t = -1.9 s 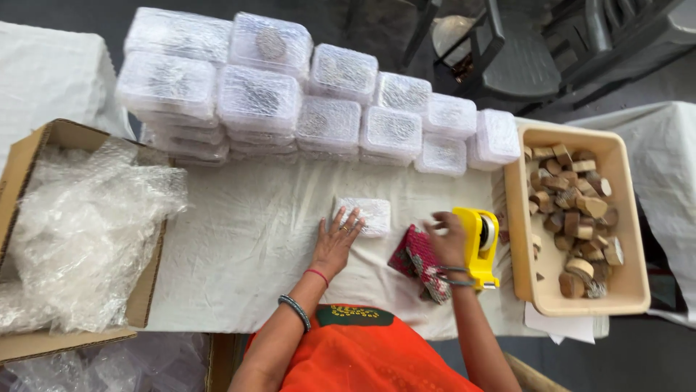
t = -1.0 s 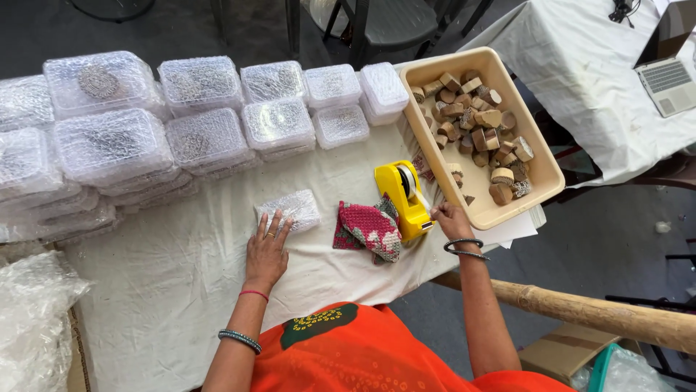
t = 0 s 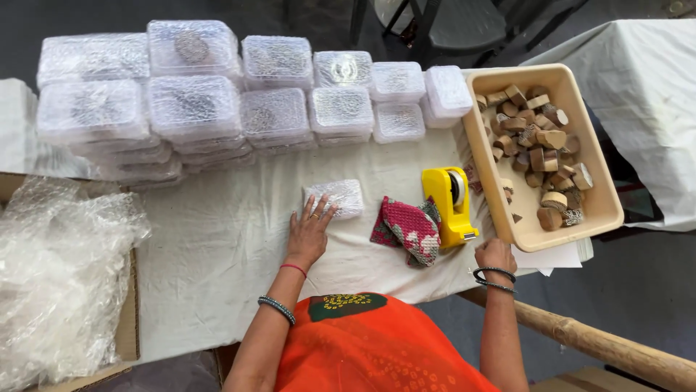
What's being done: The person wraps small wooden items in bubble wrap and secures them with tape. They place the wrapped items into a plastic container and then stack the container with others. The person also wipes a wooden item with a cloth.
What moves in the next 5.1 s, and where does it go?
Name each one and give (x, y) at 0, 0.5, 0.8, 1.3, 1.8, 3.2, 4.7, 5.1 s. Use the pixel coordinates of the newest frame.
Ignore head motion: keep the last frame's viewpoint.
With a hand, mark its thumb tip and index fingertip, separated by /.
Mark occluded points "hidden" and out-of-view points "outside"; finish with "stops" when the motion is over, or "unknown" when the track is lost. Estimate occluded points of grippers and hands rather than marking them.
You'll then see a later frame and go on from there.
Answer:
strip of clear tape: (421, 226) (371, 210) (346, 204) (342, 207) hidden hidden hidden hidden
strip of clear tape: hidden hidden hidden hidden hidden hidden (463, 218) (469, 246)
left hand: (322, 235)/(334, 207) (323, 234)/(338, 206) (320, 232)/(337, 206) (320, 232)/(335, 206) (311, 200)/(302, 189) (333, 236)/(333, 210) (326, 240)/(335, 213) (323, 238)/(335, 212)
right hand: (478, 247)/(482, 247) (370, 208)/(370, 210) (346, 203)/(352, 205) (343, 213)/(366, 218) (367, 204)/(377, 193) (347, 213)/(337, 203) (467, 225)/(467, 227) (469, 248)/(468, 252)

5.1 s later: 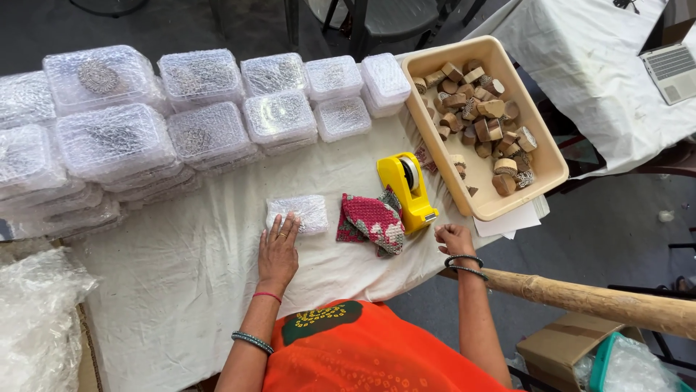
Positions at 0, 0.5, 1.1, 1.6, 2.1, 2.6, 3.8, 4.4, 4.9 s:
small bubble-wrapped plastic container: (297, 215) (294, 214) (301, 219) (298, 220) (304, 220) (303, 210) (301, 218) (320, 203) (356, 144)
strip of clear tape: (435, 225) (433, 222) (312, 204) (303, 210) (312, 215) hidden hidden hidden hidden
left hand: (291, 248)/(298, 219) (286, 247)/(295, 219) (293, 249)/(301, 223) (293, 250)/(301, 223) (291, 250)/(300, 221) (265, 209)/(269, 205) (285, 231)/(272, 218) (297, 205)/(288, 198) (307, 190)/(304, 187)
right hand: (435, 227)/(435, 232) (437, 229)/(443, 230) (314, 203)/(316, 204) (302, 208)/(308, 204) (319, 215)/(340, 202) (326, 212)/(330, 193) (321, 213)/(323, 190) (339, 196)/(340, 189) (378, 142)/(375, 142)

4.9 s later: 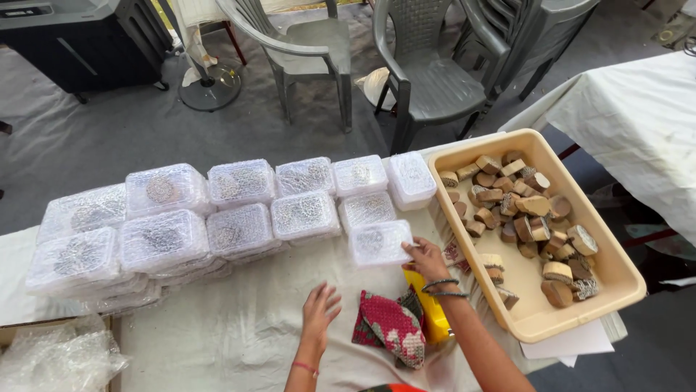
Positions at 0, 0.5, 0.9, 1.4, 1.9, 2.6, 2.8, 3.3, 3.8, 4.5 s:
small bubble-wrapped plastic container: (381, 243) (368, 167) (364, 166) (362, 168) (371, 166) stops
leaf-shaped carved wooden block: (490, 262) (490, 262) (490, 262) (490, 262) (490, 262) (490, 262) (490, 262) (515, 260) (525, 263) (523, 269)
left hand: (326, 290)/(326, 283) (306, 333)/(318, 340) (308, 334)/(320, 341) (309, 335)/(321, 344) (310, 332)/(320, 340) (303, 329)/(313, 333) (302, 333)/(312, 335) (301, 337)/(311, 340) (303, 339)/(313, 341) (301, 343)/(311, 346)
right hand: (403, 244)/(402, 240) (388, 165)/(391, 165) (384, 163)/(390, 163) (373, 186)/(377, 163) (383, 189)/(376, 173) (513, 277)/(514, 271) (511, 273)/(517, 262) (521, 257)/(514, 264) (534, 260)/(520, 267) (531, 280)/(532, 278)

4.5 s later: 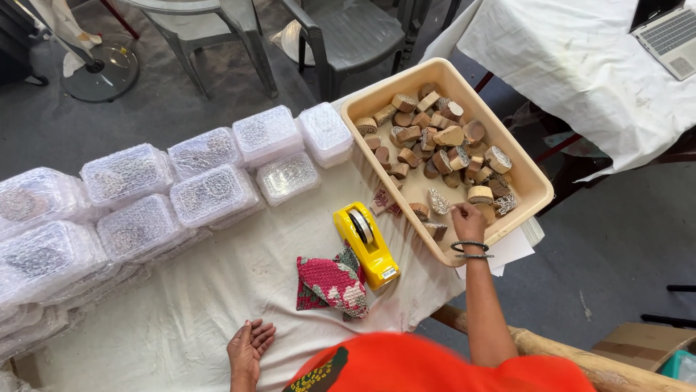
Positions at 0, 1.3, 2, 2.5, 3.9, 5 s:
pink and grey patterned cloth: (332, 283) (332, 283) (332, 283) (341, 265) (247, 300) (274, 283)
oval carved wooden block: (485, 213) (480, 206) (402, 224) (260, 327) hidden (249, 288)
left hand: (247, 321)/(260, 322) (246, 316)/(258, 317) (262, 312)/(274, 310) (230, 312)/(265, 307) (210, 301)/(227, 305) (239, 296)/(234, 285)
right hand: (453, 206)/(453, 204) (467, 207)/(470, 201) (413, 224)/(411, 213) (290, 312)/(288, 286) (226, 345)/(214, 338) (251, 299)/(248, 279)

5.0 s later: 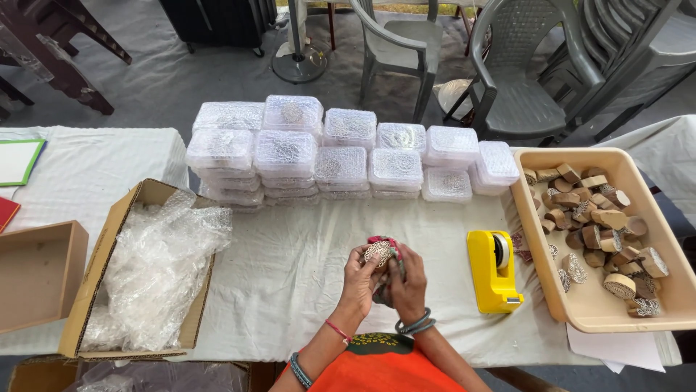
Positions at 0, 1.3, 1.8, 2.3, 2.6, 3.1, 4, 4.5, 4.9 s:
pink and grey patterned cloth: (386, 267) (381, 287) (395, 288) (383, 274) (399, 279) (397, 274) (395, 271) (412, 279) (412, 299)
oval carved wooden block: (377, 256) (368, 261) (390, 275) (376, 254) (387, 260) (383, 249) (385, 263) stops
left hand: (376, 255)/(372, 246) (354, 246)/(370, 246) (387, 258)/(378, 239) (364, 248)/(373, 242) (376, 251)/(381, 243) (381, 255)/(369, 250) (407, 269)/(382, 245) (402, 284)/(378, 238) (392, 277)/(377, 240)
right hand: (392, 261)/(398, 244) (391, 285)/(382, 267) (395, 252)/(383, 246) (377, 274)/(393, 245) (388, 274)/(401, 246) (393, 275)/(398, 257) (389, 276)/(402, 254) (420, 264)/(418, 254) (419, 283)/(414, 271)

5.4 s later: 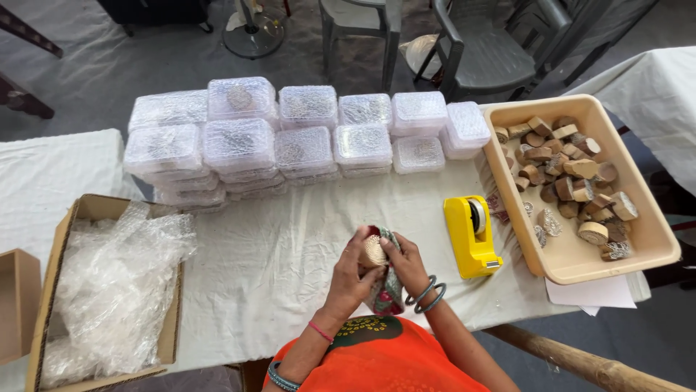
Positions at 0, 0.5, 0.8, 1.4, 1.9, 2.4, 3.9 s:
pink and grey patterned cloth: (386, 274) (400, 279) (382, 241) (420, 240) (415, 258) stops
oval carved wooden block: (373, 252) (376, 268) (347, 263) (354, 254) (384, 242) (388, 232) (382, 255)
left hand: (379, 271)/(363, 227) (383, 277)/(379, 248) (375, 264)/(364, 248) (374, 258)/(354, 239) (370, 275)/(358, 250) (276, 293)/(270, 286) (184, 297)/(170, 291)
right hand: (384, 240)/(376, 241) (394, 244)/(387, 250) (381, 264)/(370, 247) (404, 252)/(411, 235) (394, 233)/(407, 210) (400, 225)/(418, 195) (391, 268)/(395, 247)

